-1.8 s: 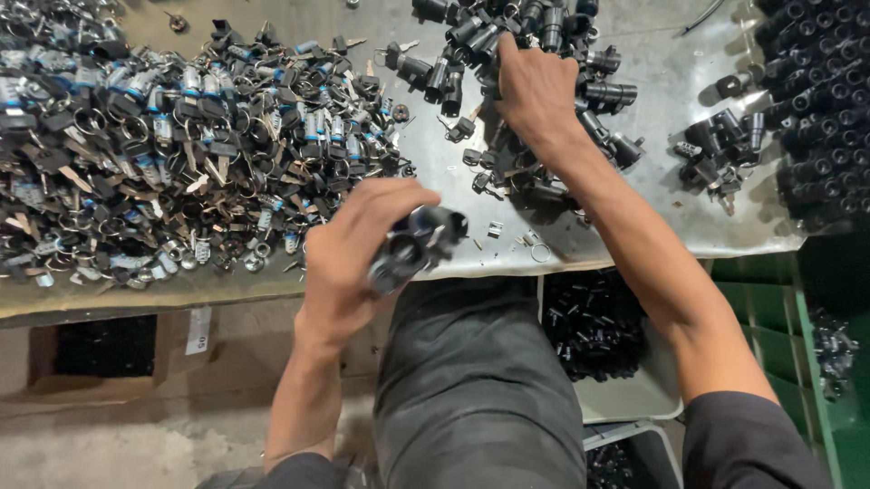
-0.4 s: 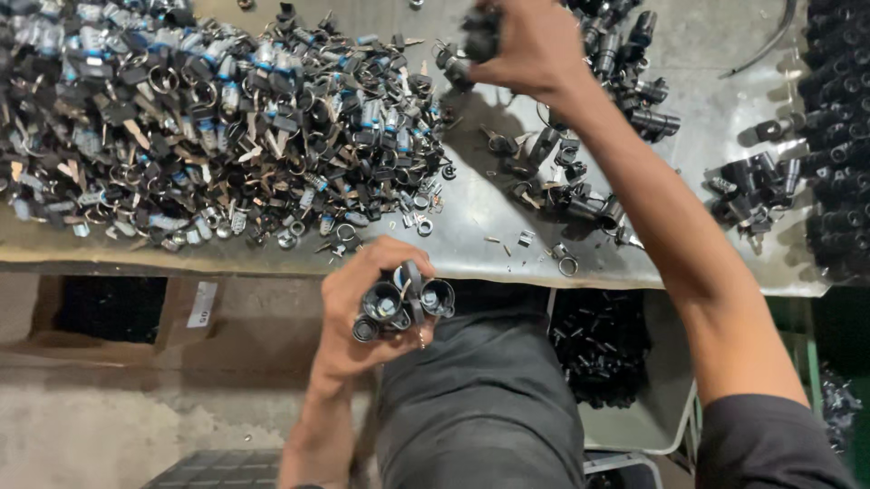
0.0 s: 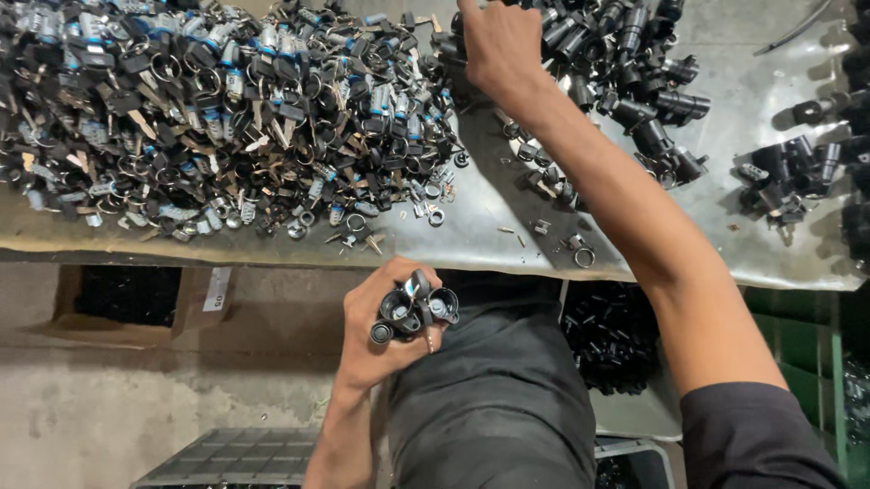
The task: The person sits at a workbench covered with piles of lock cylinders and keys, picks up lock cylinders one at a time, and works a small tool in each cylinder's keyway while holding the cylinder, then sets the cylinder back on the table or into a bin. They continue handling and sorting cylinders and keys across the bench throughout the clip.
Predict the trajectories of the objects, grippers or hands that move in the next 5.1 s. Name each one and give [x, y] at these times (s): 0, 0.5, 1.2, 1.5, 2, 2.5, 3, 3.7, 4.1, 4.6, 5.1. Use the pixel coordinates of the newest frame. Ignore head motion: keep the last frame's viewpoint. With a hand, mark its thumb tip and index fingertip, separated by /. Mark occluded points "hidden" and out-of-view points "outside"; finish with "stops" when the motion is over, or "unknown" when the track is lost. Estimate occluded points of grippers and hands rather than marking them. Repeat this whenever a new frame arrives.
small gray screwdriver: [381, 333] [391, 340] [405, 346] [510, 360] outside [555, 408] [466, 318] [481, 301] [500, 314] [507, 308] [469, 331]
bunch of black lock housings: [419, 304] [426, 315] [442, 323] [544, 360] outside hidden hidden hidden hidden hidden hidden
bunch of black lock housings: [469, 34] [497, 14] [575, 24] [737, 354] outside hidden hidden hidden hidden hidden hidden
short black lock part: hidden hidden hidden hidden hidden hidden hidden [715, 203] [664, 468] hidden hidden
black cylindrical lock housing: hidden hidden hidden hidden hidden hidden [627, 189] [627, 189] [627, 189] [627, 189] [651, 184]
left hand: [440, 321]/[427, 282] [447, 337]/[429, 298] [463, 344]/[455, 308] [550, 386]/[556, 347] outside [665, 453]/[688, 430] [502, 318]/[509, 320] [522, 294]/[524, 293] [536, 313]/[539, 311] [545, 306]/[547, 301] [504, 320]/[507, 317]
right hand: [475, 45]/[467, 4] [491, 35]/outside [572, 12]/outside [739, 370]/[716, 299] outside outside [633, 224]/[657, 208] [701, 212]/[717, 197] [656, 450]/[662, 452] [672, 401]/[695, 396] [629, 191]/[651, 156]

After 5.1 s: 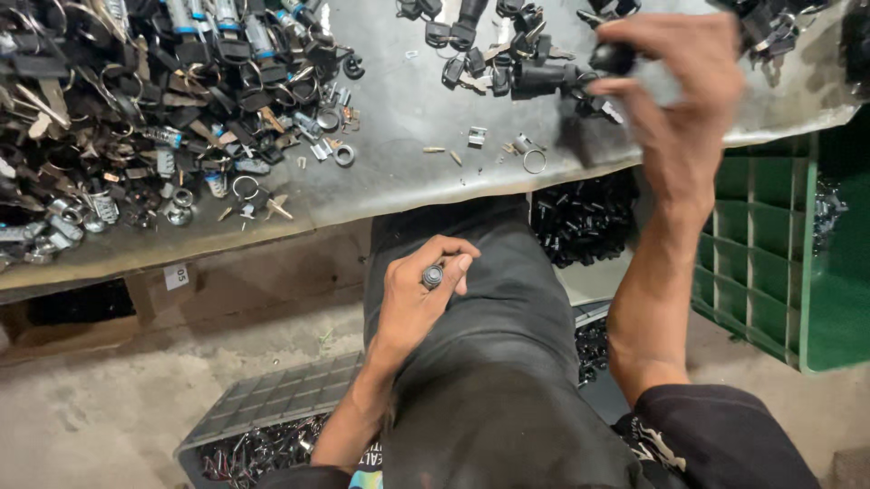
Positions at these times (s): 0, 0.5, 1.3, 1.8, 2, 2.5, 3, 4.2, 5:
small gray screwdriver: [432, 277] [377, 279] [410, 306] [409, 308] [411, 311] [440, 268] [418, 293] outside [488, 288]
black cylindrical lock housing: [613, 57] [535, 262] [504, 301] [508, 305] [511, 307] [515, 331] [535, 249] [563, 198] [582, 260]
left hand: [467, 256]/[470, 251] [355, 258]/[393, 266] [446, 296]/[463, 309] [450, 301]/[460, 315] [454, 301]/[457, 320] [488, 246]/[472, 288] [460, 254]/[454, 254] outside [525, 247]/[528, 246]
right hand: [586, 72]/[611, 16] [559, 281]/[509, 248] [490, 311]/[481, 287] [493, 316]/[486, 293] [493, 320]/[490, 301] [505, 326]/[498, 300] [541, 275]/[521, 242] [584, 204]/[553, 181] [572, 262]/[577, 244]

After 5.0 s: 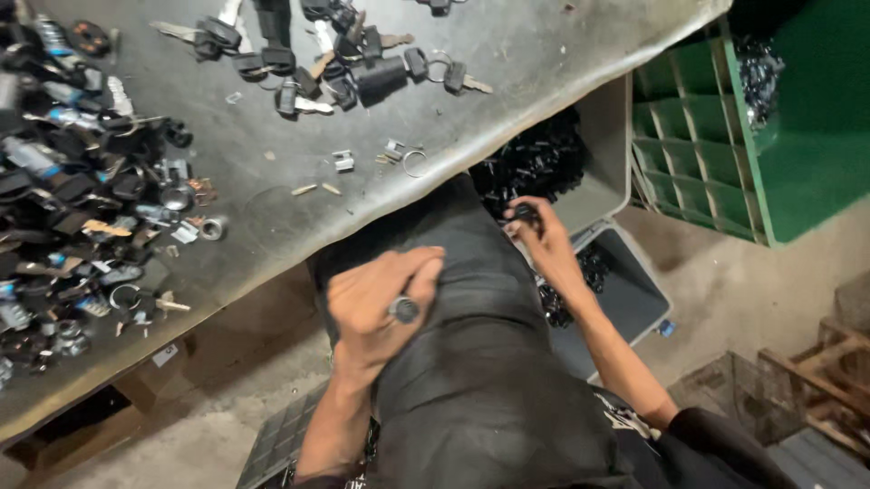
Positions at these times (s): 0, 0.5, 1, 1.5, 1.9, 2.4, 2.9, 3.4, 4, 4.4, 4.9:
small gray screwdriver: [404, 310] [383, 309] [346, 328] [253, 440] [295, 381] [306, 366] [313, 356] [330, 328] [407, 278] [352, 322] [369, 311]
black cylindrical lock housing: [381, 79] [381, 79] [477, 211] [432, 285] [437, 289] [440, 292] [448, 288] hidden hidden hidden hidden
left hand: [429, 254]/[431, 253] [407, 257]/[407, 256] [382, 279]/[390, 274] [245, 472]/[343, 418] [320, 372]/[382, 343] [333, 365]/[387, 336] [338, 355]/[386, 340] [370, 303]/[398, 306] [438, 269]/[420, 295] [388, 303]/[387, 334] [395, 306]/[397, 338]
right hand: [514, 221]/[515, 201] [430, 119]/[446, 56] [464, 234]/[460, 182] [424, 295]/[406, 277] [433, 280]/[410, 271] [437, 295]/[411, 283] [447, 290]/[422, 279] [478, 284]/[457, 269] [511, 301]/[487, 290] [506, 297]/[484, 285] [509, 296]/[491, 281]

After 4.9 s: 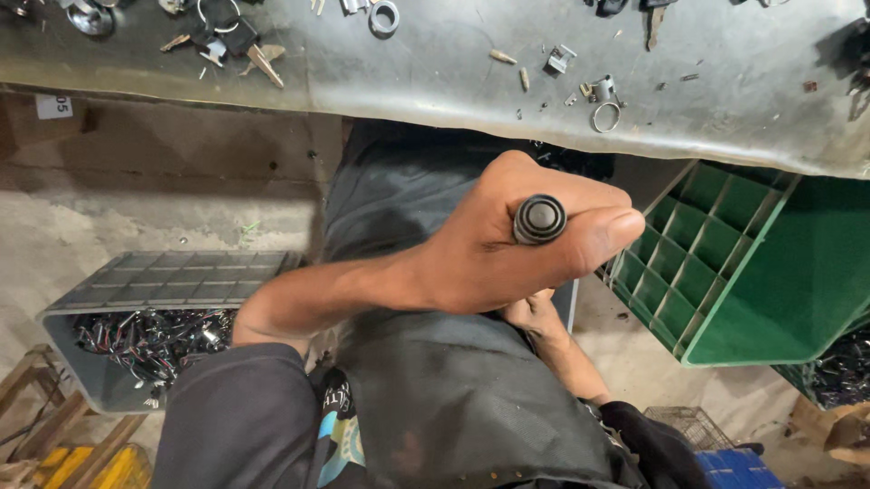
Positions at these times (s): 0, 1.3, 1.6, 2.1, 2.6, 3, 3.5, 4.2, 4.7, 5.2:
small gray screwdriver: [538, 219] [291, 266] [382, 295] [398, 360] [430, 316] [415, 260] [458, 194] [435, 166] outside [100, 97]
black cylindrical lock housing: hidden [492, 239] [538, 236] [519, 266] [559, 229] [534, 150] [559, 140] [606, 154] [572, 149] [559, 170]
metal lock core with keys: hidden hidden hidden [475, 317] [498, 273] [493, 197] [522, 179] [509, 162] outside hidden
left hand: [597, 232]/[538, 262] [374, 256]/[376, 271] [428, 271]/[421, 265] [447, 352]/[435, 348] [482, 302]/[469, 290] [474, 229]/[464, 216] [513, 192]/[500, 159] [491, 177]/[484, 157] outside unknown
right hand: [500, 280]/[495, 259] [491, 259]/[481, 219] [568, 259]/[520, 202] [561, 280]/[508, 240] [589, 241]/[552, 192] [571, 157]/[515, 118] [597, 141]/[541, 100] [609, 182]/[591, 99] [582, 163]/[562, 108] [555, 172]/[550, 132]

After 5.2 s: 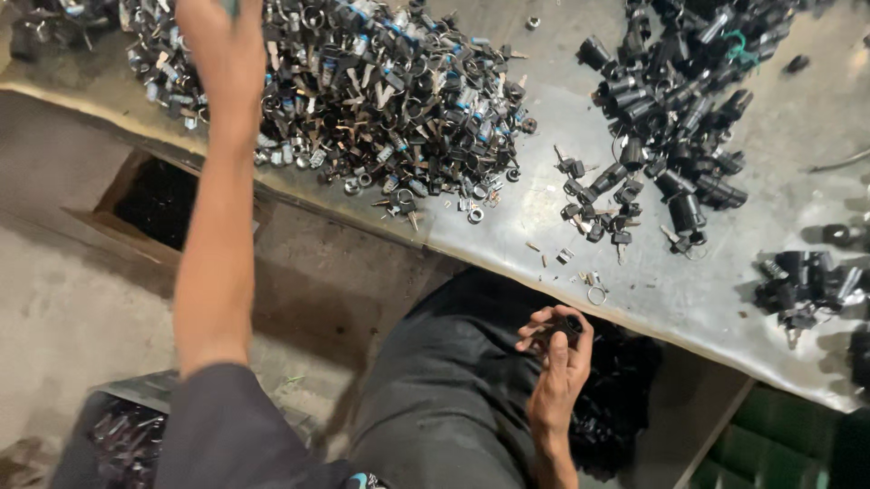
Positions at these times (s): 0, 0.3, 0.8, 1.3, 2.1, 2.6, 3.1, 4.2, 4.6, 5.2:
small gray screwdriver: [357, 210] [398, 266] [499, 331] [499, 369] [510, 362] [511, 369] [514, 363] [501, 342] [487, 341] [490, 294]
black cylindrical lock housing: [563, 331] [550, 339] [593, 414] [622, 430] [614, 427] [606, 421] hidden hidden hidden hidden
bunch of black-headed keys: [602, 220] [602, 220] [602, 220] [602, 220] [602, 220] [602, 220] [602, 220] [592, 228] [585, 225] [612, 245]
right hand: [559, 329]/[558, 308] [537, 345]/[550, 324] [578, 410]/[605, 400] [605, 424]/[630, 421] [595, 413]/[621, 416] [595, 416]/[616, 412] [645, 400]/[684, 404] [577, 249]/[602, 225] [559, 233]/[576, 208] [560, 271]/[613, 230]

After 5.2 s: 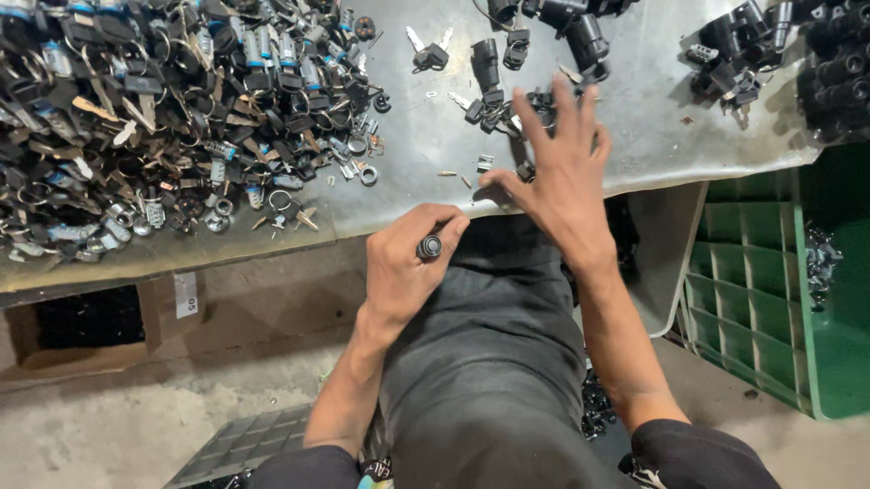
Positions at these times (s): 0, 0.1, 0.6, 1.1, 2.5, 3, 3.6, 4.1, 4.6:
small gray screwdriver: [430, 247] [431, 243] [386, 189] [383, 184] hidden hidden [30, 209] [428, 286] [454, 277]
bunch of black-headed keys: [527, 114] [529, 112] [523, 133] [516, 148] outside hidden hidden hidden hidden
black lock cylinder with keys: [587, 43] [580, 48] [568, 52] [568, 52] [568, 52] [568, 52] [568, 52] [575, 46] [590, 86]
left hand: [464, 223]/[455, 216] [466, 214]/[459, 207] [493, 165]/[494, 124] [490, 173]/[503, 101] [260, 32]/outside outside [57, 179]/[40, 176] [448, 270]/[440, 266] [480, 262]/[473, 254]
right hand: [490, 172]/[520, 97] [492, 177]/[509, 113] [532, 194]/[565, 116] [532, 176]/[536, 126] [284, 47]/outside outside [551, 137]/[556, 94] [517, 124]/[537, 71] [570, 131]/[615, 69]

